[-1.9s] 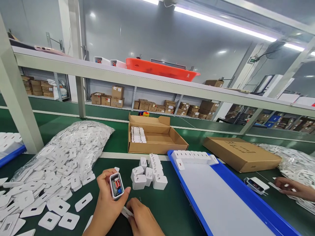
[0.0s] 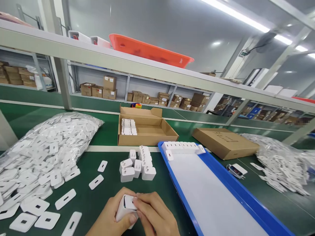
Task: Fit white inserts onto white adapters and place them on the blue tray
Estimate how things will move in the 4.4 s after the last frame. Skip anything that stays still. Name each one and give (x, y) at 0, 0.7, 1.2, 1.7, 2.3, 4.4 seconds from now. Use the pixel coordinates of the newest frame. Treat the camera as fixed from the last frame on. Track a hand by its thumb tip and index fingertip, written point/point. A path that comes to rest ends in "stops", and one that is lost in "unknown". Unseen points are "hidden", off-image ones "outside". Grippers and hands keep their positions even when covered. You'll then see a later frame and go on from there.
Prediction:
white adapter: (126, 208) (123, 214) (135, 198) (133, 196) (133, 197) (131, 195)
white slotted insert: (130, 202) (123, 214) (134, 206) (133, 203) (133, 201) (131, 199)
left hand: (137, 213)/(138, 204) (121, 214)/(126, 209) (132, 199)/(132, 186) (131, 196)/(128, 188) (130, 194)/(120, 190) (128, 192)/(118, 187)
right hand: (140, 209)/(130, 202) (132, 212)/(124, 193) (140, 201)/(134, 191) (138, 197)/(132, 192) (153, 196)/(152, 185) (161, 202)/(165, 218)

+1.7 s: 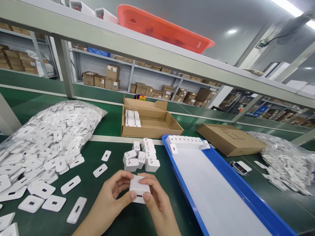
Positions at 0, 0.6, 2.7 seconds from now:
left hand: (138, 189)/(134, 180) (136, 186)/(125, 181) (134, 184)/(124, 178)
right hand: (145, 190)/(139, 184) (159, 189)/(156, 178) (172, 198)/(173, 213)

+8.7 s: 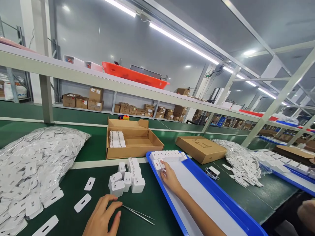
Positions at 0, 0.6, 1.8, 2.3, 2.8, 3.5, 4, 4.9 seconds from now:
white adapter: hidden hidden outside (93, 200) (102, 188) (116, 208) (118, 209) outside
left hand: (118, 209)/(123, 206) (112, 204)/(117, 201) outside (103, 202)/(87, 189) (110, 195)/(117, 177) (114, 205)/(128, 194) (112, 212)/(129, 197) outside
right hand: (159, 171)/(159, 162) (146, 200)/(139, 198) outside outside unknown

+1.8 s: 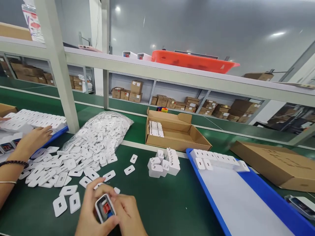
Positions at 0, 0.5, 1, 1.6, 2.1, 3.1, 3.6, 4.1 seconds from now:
white adapter: (105, 209) (142, 174) (147, 168) (157, 190) (158, 192) outside outside outside
white slotted insert: (98, 187) (125, 220) hidden hidden hidden hidden hidden outside
left hand: (114, 207)/(103, 179) (149, 179)/(138, 164) (153, 176)/(159, 164) (156, 187)/(170, 183) (153, 192)/(169, 186) outside outside outside
right hand: (117, 192)/(111, 212) (123, 213)/(121, 217) unknown

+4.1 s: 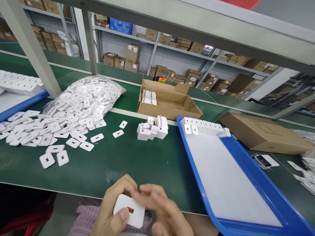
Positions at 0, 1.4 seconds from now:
white adapter: (129, 212) (138, 183)
white slotted insert: (129, 210) (138, 189)
left hand: (130, 204)/(135, 203) (137, 183)/(137, 173)

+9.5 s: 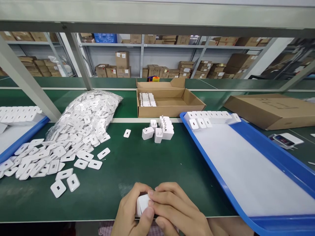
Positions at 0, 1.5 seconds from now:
white adapter: (143, 206) (153, 193)
left hand: (152, 205)/(155, 200) (153, 187)/(153, 185)

